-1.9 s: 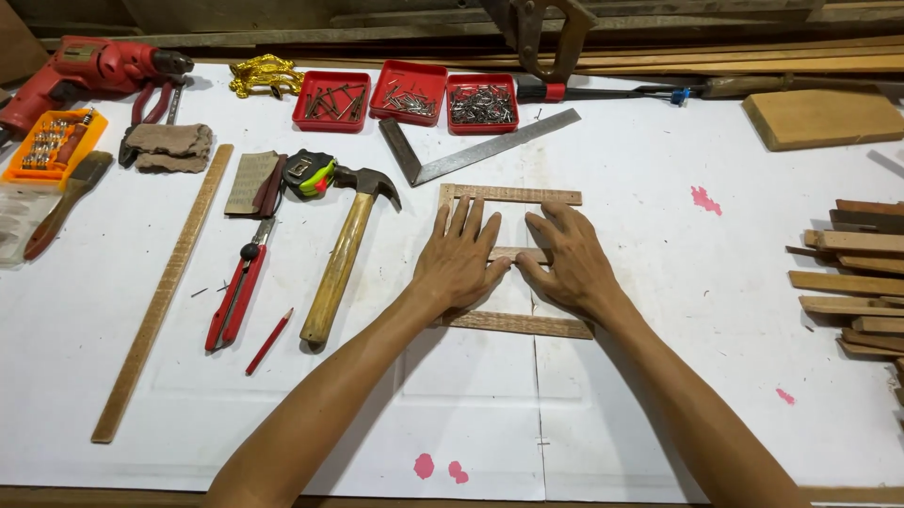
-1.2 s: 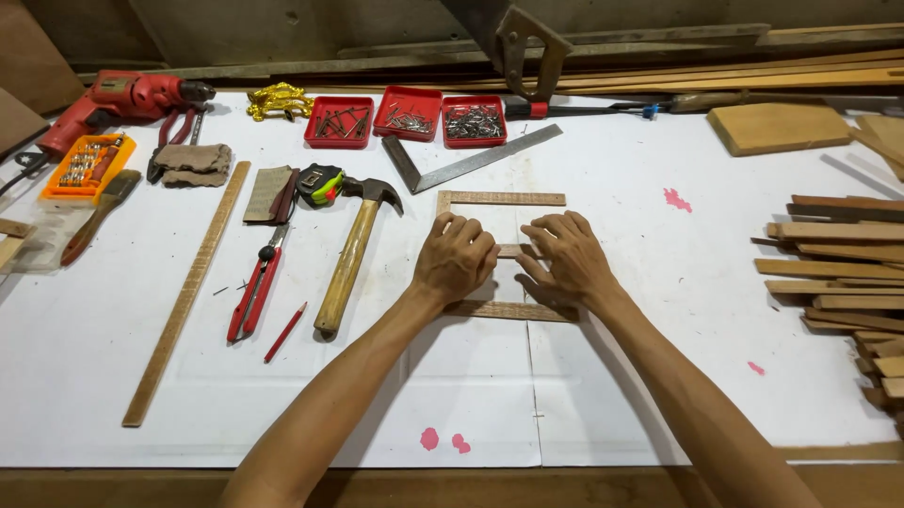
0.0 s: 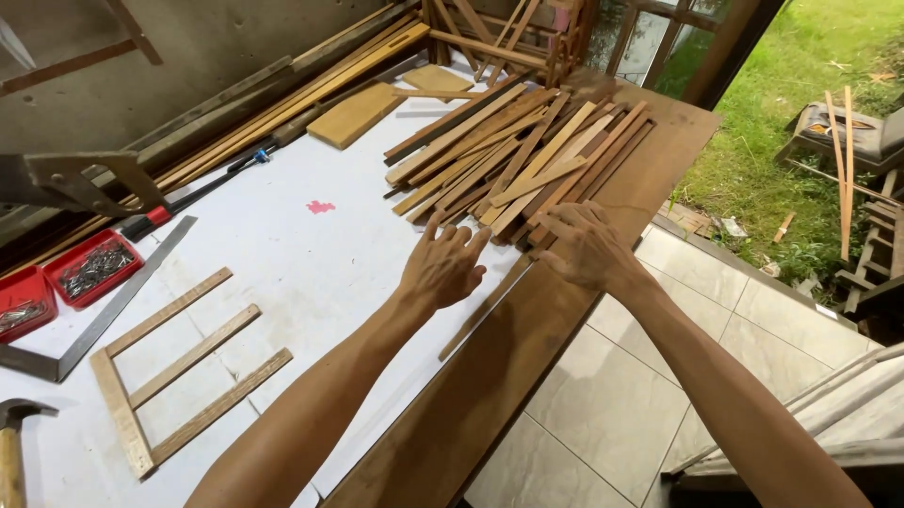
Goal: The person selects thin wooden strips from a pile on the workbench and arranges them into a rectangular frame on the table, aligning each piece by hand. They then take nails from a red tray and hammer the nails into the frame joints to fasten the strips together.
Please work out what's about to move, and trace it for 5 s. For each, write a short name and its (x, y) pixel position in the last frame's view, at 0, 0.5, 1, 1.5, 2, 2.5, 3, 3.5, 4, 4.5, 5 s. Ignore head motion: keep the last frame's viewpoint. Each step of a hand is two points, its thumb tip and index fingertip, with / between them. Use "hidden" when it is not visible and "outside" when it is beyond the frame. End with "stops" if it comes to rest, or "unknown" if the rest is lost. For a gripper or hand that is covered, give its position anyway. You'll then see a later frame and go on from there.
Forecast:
short light wooden strip: (538, 181) (538, 181) (534, 172) (526, 174) (434, 219) (295, 284) (202, 365) (124, 417) (120, 419) (121, 419) (139, 398)
left hand: (482, 267)/(488, 230) (514, 197)/(503, 180) (522, 173)/(514, 169) (508, 177)/(505, 177) (423, 230)/(421, 226) (274, 321)/(274, 303) (163, 405)/(173, 399) (78, 456)/(87, 440) (60, 460)/(68, 447) (63, 458)/(72, 446) (92, 440)/(100, 428)
right hand: (542, 258)/(541, 216) (561, 177)/(560, 145) (554, 153)/(549, 144) (547, 160)/(545, 144) (451, 198)/(444, 174) (288, 282)/(281, 256) (179, 378)/(146, 352) (99, 453)/(78, 424) (107, 453)/(91, 420) (103, 456)/(92, 426) (122, 429)/(86, 393)

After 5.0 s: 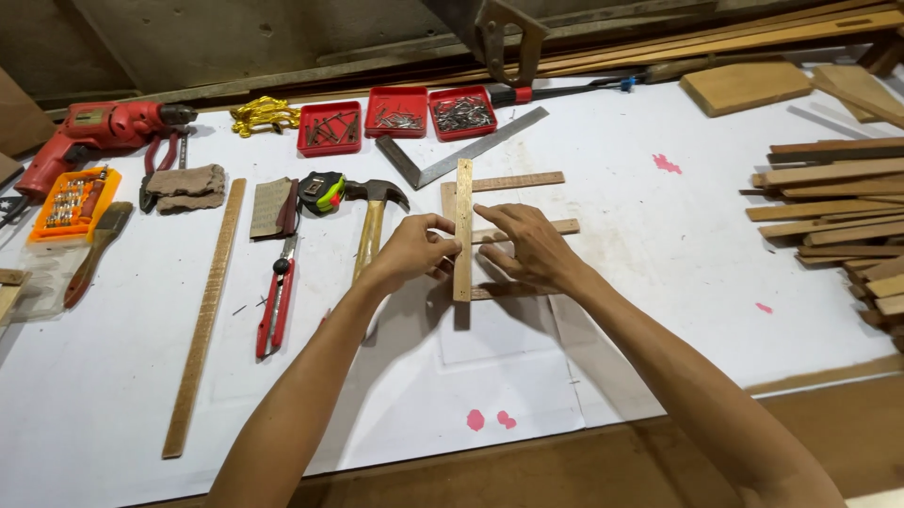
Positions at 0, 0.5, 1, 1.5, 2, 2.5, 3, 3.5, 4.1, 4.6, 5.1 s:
short light wooden strip: (463, 230) (618, 253) (642, 275) (625, 267) stops
folded sandpaper: (274, 209) (274, 209) (274, 209) (274, 209) (274, 209) (274, 209) (274, 209) (249, 200) (227, 191) (309, 225) (508, 217)
left hand: (460, 243)/(458, 238) (636, 274)/(618, 247) (670, 289)/(643, 257) (574, 261)/(549, 282) (384, 314)/(364, 330) (275, 293)/(252, 274) (219, 224)/(200, 211) (222, 213)/(199, 209) (189, 201)/(187, 192) (274, 247)/(247, 217) (526, 275)/(521, 212)
right hand: (485, 252)/(478, 207) (640, 268)/(633, 229) (672, 282)/(664, 250) (624, 275)/(614, 241) (430, 297)/(402, 262) (333, 267)/(291, 236) (265, 216)/(226, 182) (250, 204)/(221, 191) (240, 202)/(181, 167) (302, 217)/(296, 203) (533, 218)/(521, 199)

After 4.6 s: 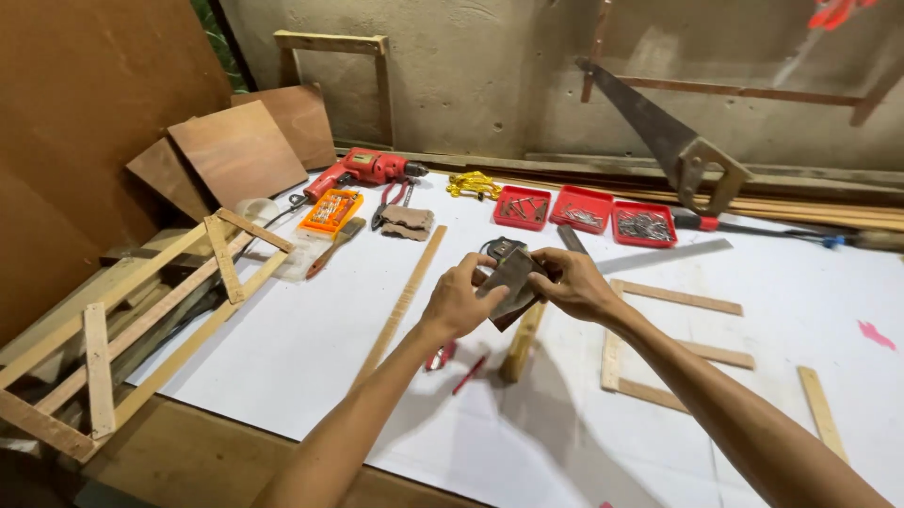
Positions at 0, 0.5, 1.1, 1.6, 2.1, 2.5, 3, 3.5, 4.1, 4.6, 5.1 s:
short light wooden strip: (822, 416) (822, 416) (822, 416) (825, 448) (823, 452) (821, 450) (824, 454) (825, 452) (822, 450) (812, 443) (830, 449)
folded sandpaper: (511, 285) (693, 333) (790, 419) (785, 435) (775, 384) (786, 433) (771, 385) (794, 447) (772, 383) (793, 455) (779, 382)
left hand: (505, 292)/(490, 265) (726, 391)/(738, 330) (865, 471)/(866, 437) (846, 476)/(855, 455) (845, 419)/(845, 397) (851, 473)/(846, 444) (844, 414)/(832, 393) (867, 492)/(857, 470) (835, 409)/(834, 389) (871, 502)/(862, 480) (845, 405)/(839, 391)
right hand: (531, 277)/(526, 265) (748, 340)/(734, 321) (883, 481)/(878, 415) outside/(854, 406) outside/(867, 399) outside/(852, 401) outside/(867, 393) outside/(840, 404) outside/(865, 399) outside/(835, 401) outside/(877, 392)

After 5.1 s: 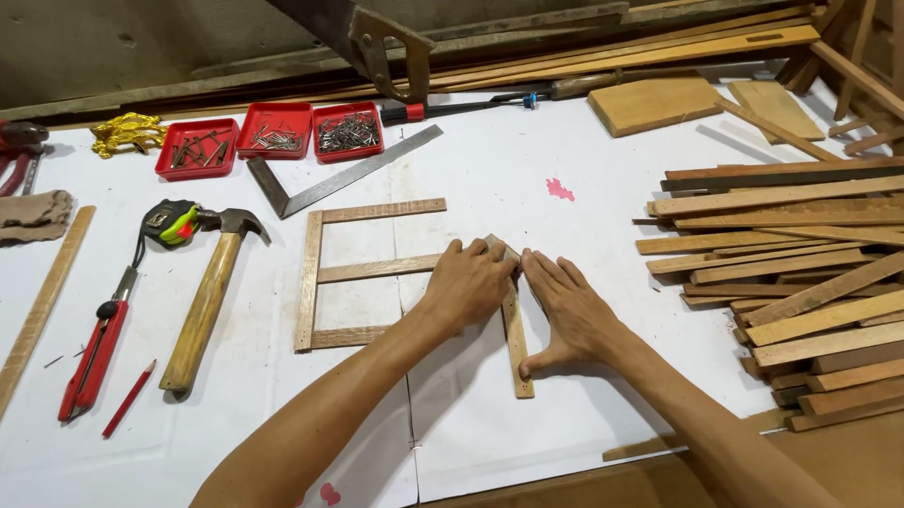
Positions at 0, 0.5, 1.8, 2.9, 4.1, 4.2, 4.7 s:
short light wooden strip: (513, 320) (512, 325) (517, 340) (499, 259) stops
folded sandpaper: (496, 258) (505, 325) (502, 317) (492, 257) (493, 285) (495, 292) (483, 230)
left hand: (506, 280)/(507, 265) (513, 356)/(515, 333) (508, 348)/(513, 327) (493, 284)/(500, 271) (495, 309)/(498, 296) (494, 320)/(504, 297) (490, 254)/(495, 234)
right hand: (519, 380)/(531, 257) (518, 377)/(515, 272) (526, 397)/(514, 290) (516, 247)/(496, 228) (503, 301)/(497, 225) (506, 269)/(498, 226) (500, 306)/(501, 211)

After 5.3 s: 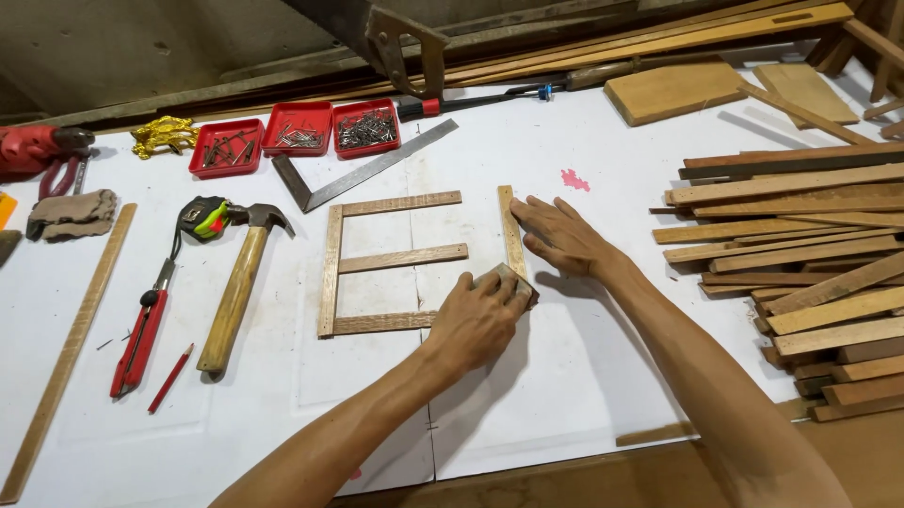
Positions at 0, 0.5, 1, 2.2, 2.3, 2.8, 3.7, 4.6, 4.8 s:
folded sandpaper: (510, 286) (507, 231) (507, 241) (502, 207) (509, 225) (510, 249) (512, 191) (592, 313) (577, 311)
left hand: (506, 310)/(517, 292) (510, 255)/(514, 240) (501, 288)/(517, 248) (507, 233)/(516, 213) (512, 252)/(519, 237) (522, 270)/(522, 262) (525, 216)/(517, 207) (587, 329)/(573, 309) (550, 289)/(539, 271)
right hand: (521, 240)/(514, 205) (515, 295)/(517, 193) (520, 283)/(519, 198) (520, 290)/(522, 187) (522, 294)/(520, 193) (525, 295)/(519, 199) (530, 260)/(535, 191) (598, 330)/(605, 269) (574, 303)/(575, 248)

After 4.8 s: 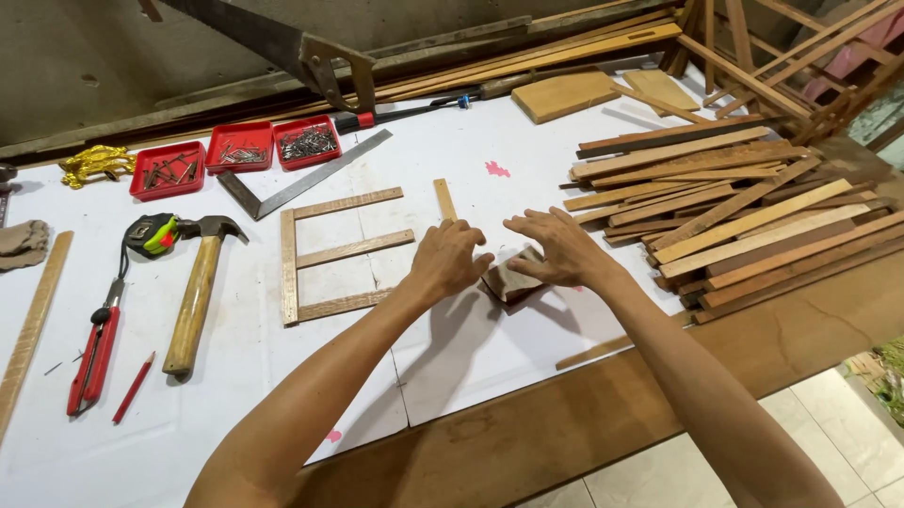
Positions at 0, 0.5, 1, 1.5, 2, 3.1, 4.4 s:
short light wooden strip: (451, 222) (455, 215) (438, 214) (325, 257) (272, 277) (315, 261) (292, 261)
left hand: (491, 260)/(480, 248) (469, 236)/(451, 243) (447, 227)/(436, 224) (322, 274)/(318, 258) (267, 289)/(274, 276) (283, 265)/(267, 255) (290, 267)/(281, 262)
right hand: (512, 268)/(506, 224) (497, 239)/(470, 213) (476, 240)/(444, 214) (353, 272)/(336, 254) (332, 269)/(328, 256) (330, 292)/(318, 248) (312, 326)/(298, 253)

